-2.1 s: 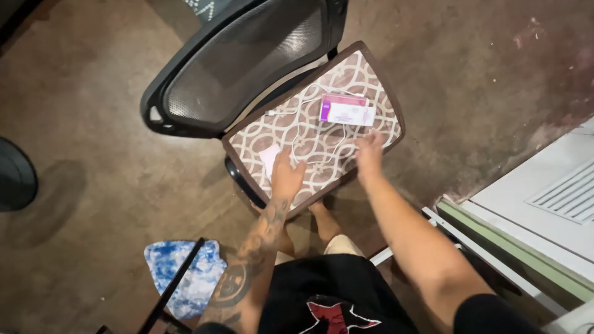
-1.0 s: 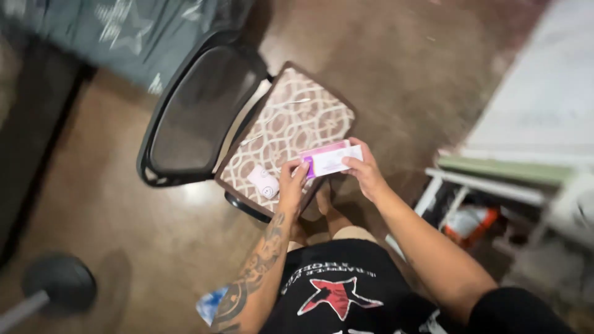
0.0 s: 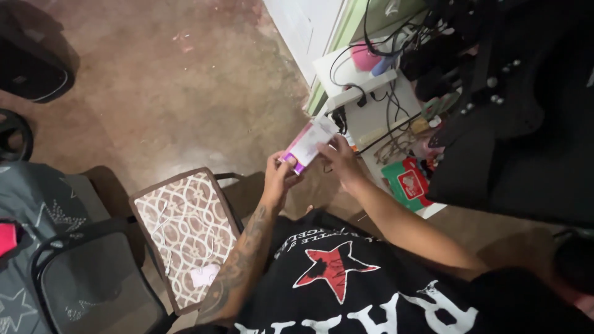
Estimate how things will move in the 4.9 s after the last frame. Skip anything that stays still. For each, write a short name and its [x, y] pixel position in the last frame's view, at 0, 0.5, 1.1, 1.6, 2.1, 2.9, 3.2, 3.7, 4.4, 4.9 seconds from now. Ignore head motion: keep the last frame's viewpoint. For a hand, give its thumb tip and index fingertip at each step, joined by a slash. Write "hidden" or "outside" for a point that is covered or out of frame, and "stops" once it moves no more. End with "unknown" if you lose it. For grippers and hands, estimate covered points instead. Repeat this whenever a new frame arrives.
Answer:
white, purple and pink boxes: [309, 145] [297, 79] [309, 49] [349, 36] [368, 28] [346, 42] [331, 38] [315, 21] [330, 41] [354, 43]
round pink container: [365, 56] [365, 56] [365, 56] [365, 56] [365, 56] [365, 56] [365, 56] [369, 49] [342, 52] [347, 47]
left hand: [292, 161]/[288, 153] [276, 82]/[276, 83] [288, 36]/[286, 39] [328, 36]/[324, 41] [350, 31]/[343, 37] [326, 34]/[322, 37] [311, 25]/[311, 29] [295, 3]/[296, 10] [310, 22]/[309, 29] [339, 28]/[332, 38]
right hand: [321, 146]/[323, 139] [321, 70]/[331, 66] [329, 55]/[342, 50] [350, 41]/[367, 33] [345, 41]/[364, 33] [338, 37]/[360, 23] [325, 53]/[338, 42] [336, 32]/[356, 24] [322, 51]/[350, 40] [336, 55]/[362, 46]

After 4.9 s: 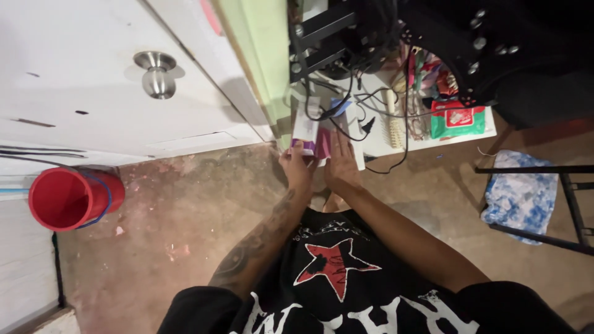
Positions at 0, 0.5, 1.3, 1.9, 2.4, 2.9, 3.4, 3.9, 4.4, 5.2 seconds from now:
white, purple and pink boxes: [306, 125] [307, 100] [306, 90] [306, 93] stops
small ring-shaped band: [338, 141] [338, 141] [338, 141] [338, 141] [338, 141] [338, 141] [338, 141] [338, 141] [338, 141] [348, 160]
left hand: [298, 144]/[293, 147] [300, 117]/[297, 125] [306, 104]/[313, 106] [301, 123]/[294, 120] [297, 147]/[295, 135] [306, 147]/[305, 137] [300, 152]/[304, 139] [293, 165]/[298, 151] [300, 159]/[304, 151] [347, 161]/[346, 158]
right hand: [330, 160]/[335, 132] [327, 150]/[327, 121] [319, 136]/[318, 110] [311, 126]/[309, 109] [328, 158]/[325, 132] [323, 178]/[324, 152] [324, 184]/[324, 157] [310, 182]/[318, 157] [307, 183]/[317, 161] [357, 161]/[358, 157]

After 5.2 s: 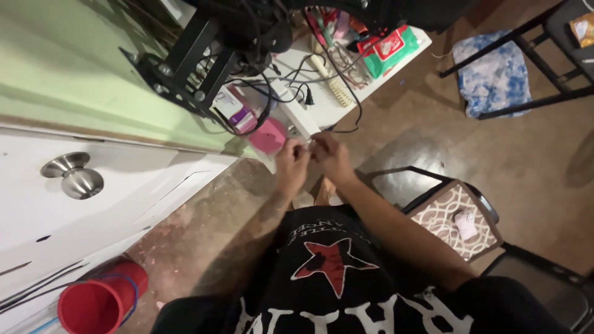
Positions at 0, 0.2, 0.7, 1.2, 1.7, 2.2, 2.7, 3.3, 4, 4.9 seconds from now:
white charger with cable: hidden hidden hidden hidden hidden hidden [424, 244] [424, 244] [421, 250] [415, 208]
small ring-shaped band: [309, 144] [332, 127] [319, 91] [301, 67] hidden hidden hidden hidden hidden hidden
left hand: [306, 148]/[304, 146] [326, 117]/[325, 119] [317, 103]/[315, 98] [306, 122]/[304, 116] [311, 111]/[309, 103] [388, 146]/[396, 131] [412, 244]/[426, 236] [442, 256]/[454, 247] [422, 252]/[426, 245] [466, 237]/[463, 236]
right hand: [315, 144]/[314, 139] [340, 118]/[339, 120] [324, 74]/[323, 76] [303, 66]/[306, 66] [309, 69]/[304, 62] [401, 156]/[415, 139] [425, 265]/[445, 264] [452, 281]/[462, 275] [430, 274]/[431, 286] [439, 254]/[426, 256]

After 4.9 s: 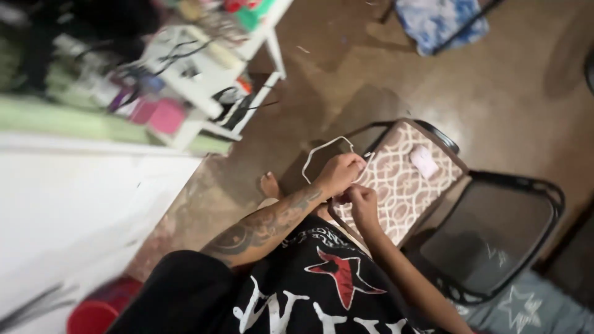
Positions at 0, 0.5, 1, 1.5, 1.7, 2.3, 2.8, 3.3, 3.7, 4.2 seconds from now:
white charger with cable: [332, 153] [278, 169] [229, 163] [245, 128] [242, 116] [248, 90] [230, 94] [228, 99] [226, 101] [221, 99]
white power strip: [190, 91] [190, 91] [190, 91] [190, 91] [190, 91] [190, 91] [180, 90] [175, 87] stops
left hand: [361, 164]/[363, 165] [259, 189]/[260, 182] [181, 195]/[186, 193] [185, 140]/[192, 137] [206, 102]/[210, 100] [211, 92]/[216, 94] [189, 93]/[181, 96] [185, 93]/[177, 89] [186, 93]/[178, 94] [187, 93]/[178, 99]
right hand: [350, 191]/[340, 196] [276, 170]/[262, 174] [213, 153]/[208, 146] [229, 116]/[226, 120] [228, 107]/[231, 112] [213, 76]/[202, 69] [209, 60]/[206, 57] [191, 65]/[188, 62] [178, 67]/[175, 67] [170, 65]/[171, 64]

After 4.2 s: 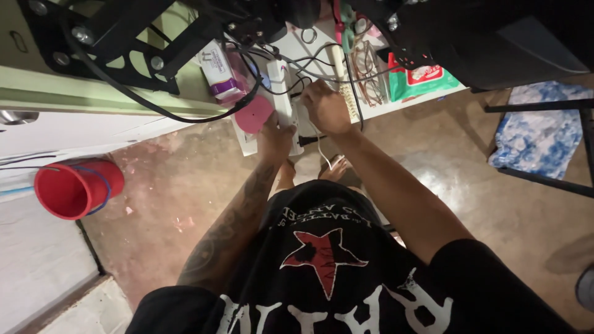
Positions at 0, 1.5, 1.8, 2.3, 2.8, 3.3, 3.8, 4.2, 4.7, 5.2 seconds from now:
white charger with cable: [316, 135] [308, 130] [306, 131] [311, 144] [332, 155] [331, 163] [299, 171] [297, 127] [314, 109] [322, 120]
left hand: [295, 128]/[283, 124] [295, 126]/[284, 118] [296, 125]/[284, 116] [295, 124]/[285, 114] [301, 131]/[287, 111] [314, 132]/[317, 129] [278, 123]/[273, 126] [278, 132]/[273, 123] [307, 143]/[286, 105] [304, 133]/[309, 129]
right hand: [302, 101]/[303, 99] [308, 97]/[308, 98] [300, 98]/[301, 96] [333, 123]/[335, 110] [351, 139]/[348, 141] [344, 145]/[340, 139] [340, 142]/[337, 145] [321, 80]/[319, 83] [342, 80]/[336, 83] [359, 105]/[351, 103]

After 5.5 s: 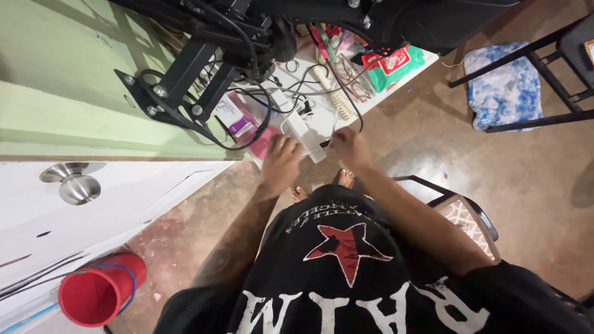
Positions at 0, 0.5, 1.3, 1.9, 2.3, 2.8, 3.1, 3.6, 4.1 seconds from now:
white charger with cable: [320, 119] [318, 118] [356, 116] hidden hidden hidden hidden hidden hidden
left hand: [296, 157]/[300, 148] [290, 162]/[294, 141] [447, 136]/[460, 122] [573, 103]/[587, 90] outside outside outside outside outside
right hand: [334, 137]/[333, 137] [326, 142]/[332, 143] [459, 129]/[453, 133] [586, 112]/[574, 116] outside outside outside outside outside

